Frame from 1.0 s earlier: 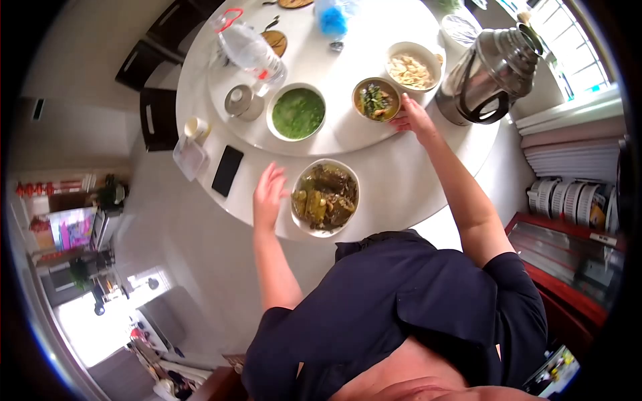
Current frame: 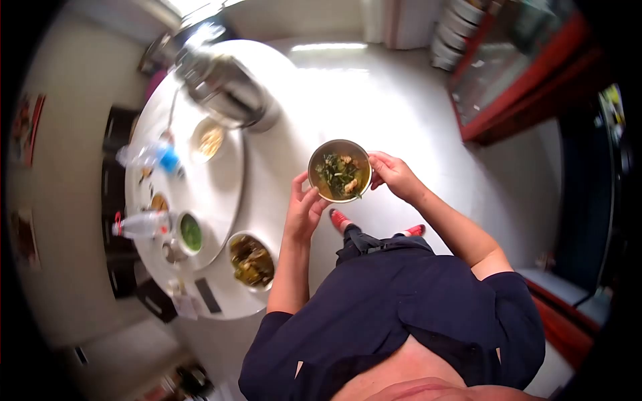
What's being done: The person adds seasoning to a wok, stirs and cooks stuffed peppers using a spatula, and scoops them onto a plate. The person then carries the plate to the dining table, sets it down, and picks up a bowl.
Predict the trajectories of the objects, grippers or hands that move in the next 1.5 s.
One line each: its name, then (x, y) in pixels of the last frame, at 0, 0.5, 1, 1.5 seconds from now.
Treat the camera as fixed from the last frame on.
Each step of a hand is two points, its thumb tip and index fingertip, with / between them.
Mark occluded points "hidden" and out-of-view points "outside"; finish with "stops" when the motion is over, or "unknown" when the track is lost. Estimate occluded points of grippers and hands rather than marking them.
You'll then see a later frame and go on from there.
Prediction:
small metal bowl of greens and meat: (339, 171) (544, 166) (598, 160) (614, 140)
left hand: (315, 188)/(310, 171) (537, 163)/(534, 151) (596, 149)/(593, 146) (613, 133)/(610, 131)
right hand: (370, 158)/(360, 160) (559, 175)/(551, 171) (552, 265)/(550, 265) (596, 211)/(595, 211)

